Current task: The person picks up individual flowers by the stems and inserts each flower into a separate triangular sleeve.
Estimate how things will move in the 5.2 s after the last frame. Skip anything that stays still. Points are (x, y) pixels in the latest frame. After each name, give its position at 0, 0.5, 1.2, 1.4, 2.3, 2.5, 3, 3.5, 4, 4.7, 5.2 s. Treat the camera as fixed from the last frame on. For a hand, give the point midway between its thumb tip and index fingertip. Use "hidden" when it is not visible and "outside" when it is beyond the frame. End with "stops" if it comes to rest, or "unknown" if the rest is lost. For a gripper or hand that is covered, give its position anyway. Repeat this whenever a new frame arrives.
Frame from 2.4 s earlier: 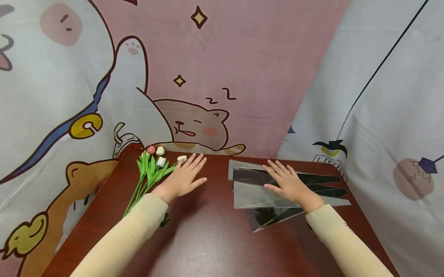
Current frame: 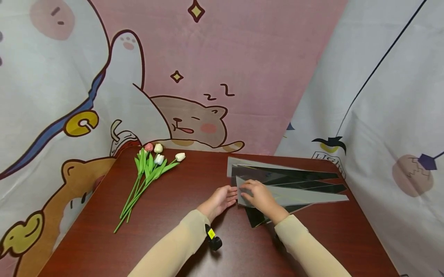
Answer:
gray translucent triangular sleeve: (281, 195) (280, 195) (280, 196) (279, 196) (278, 198) (278, 199) (279, 203) (280, 203) (284, 203) stops
left hand: (237, 189) (237, 190) (237, 190) (236, 190) (237, 192) (235, 193) (229, 194) (217, 189) (152, 178) (133, 192) (131, 187)

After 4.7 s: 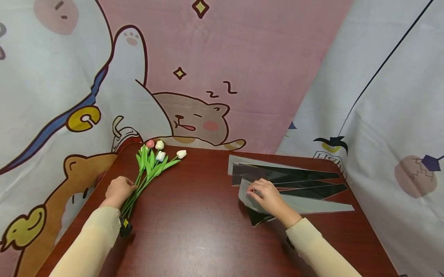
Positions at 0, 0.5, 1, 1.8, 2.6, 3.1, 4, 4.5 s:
pink tulip: (142, 169) (139, 165) (137, 153) (136, 148) (173, 157) (187, 159) (205, 160) (206, 163)
gray translucent triangular sleeve: (287, 202) (287, 202) (287, 202) (286, 202) (280, 202) (277, 201) (272, 199) (271, 199)
left hand: (135, 189) (132, 183) (132, 175) (161, 164) (200, 171) (214, 173) (223, 176) (224, 175)
right hand: (249, 194) (249, 194) (249, 194) (249, 192) (242, 187) (238, 186) (232, 186) (232, 185)

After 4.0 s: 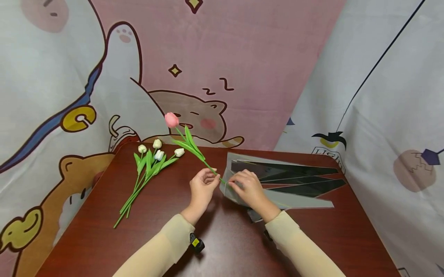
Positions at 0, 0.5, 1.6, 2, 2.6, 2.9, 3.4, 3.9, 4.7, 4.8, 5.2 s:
pink tulip: (202, 158) (203, 162) (209, 167) (210, 168) (219, 178) (220, 178) (220, 175) (221, 174) (221, 175) (223, 176) (228, 179)
left hand: (220, 174) (221, 173) (221, 173) (220, 173) (222, 178) (219, 175) (206, 171) (203, 165) (202, 166) (203, 167) (209, 172)

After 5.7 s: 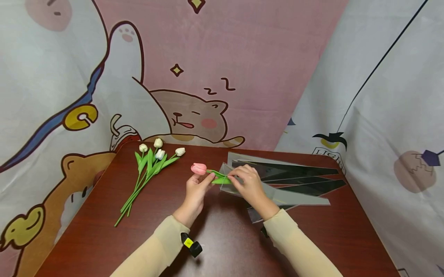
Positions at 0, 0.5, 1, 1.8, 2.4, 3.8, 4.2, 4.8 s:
pink tulip: (234, 181) (238, 185) (238, 188) (242, 187) (250, 187) (256, 187) (255, 187) (251, 184)
left hand: (215, 174) (220, 176) (209, 172) (209, 171) (216, 173) (216, 179) (223, 187) (222, 182)

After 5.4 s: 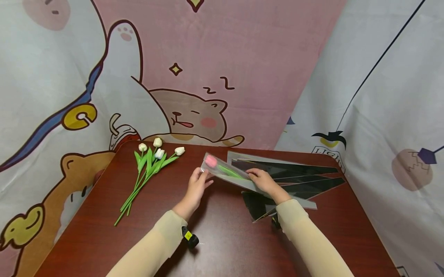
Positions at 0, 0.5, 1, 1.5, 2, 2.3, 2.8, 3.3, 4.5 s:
pink tulip: (241, 178) (229, 170) (217, 159) (209, 169) (203, 176) stops
gray translucent triangular sleeve: (249, 182) (231, 172) (221, 169) (212, 189) (206, 196) (203, 196) stops
left hand: (209, 173) (220, 175) (209, 162) (203, 168) (196, 177) (193, 178) (193, 176) (193, 176) (243, 198)
right hand: (249, 173) (240, 164) (229, 158) (221, 170) (213, 178) (212, 178) (213, 176) (217, 176) (266, 204)

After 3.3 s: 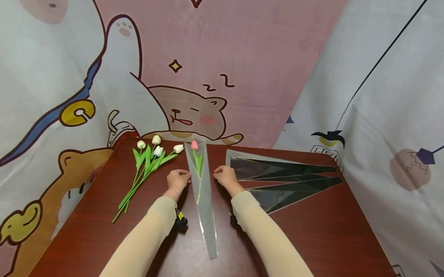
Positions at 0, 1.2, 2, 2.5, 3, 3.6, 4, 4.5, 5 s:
left hand: (192, 174) (241, 196) (246, 199) (247, 193) (244, 187) (241, 186) stops
right hand: (216, 174) (265, 203) (262, 201) (258, 199) (249, 188) (246, 184) stops

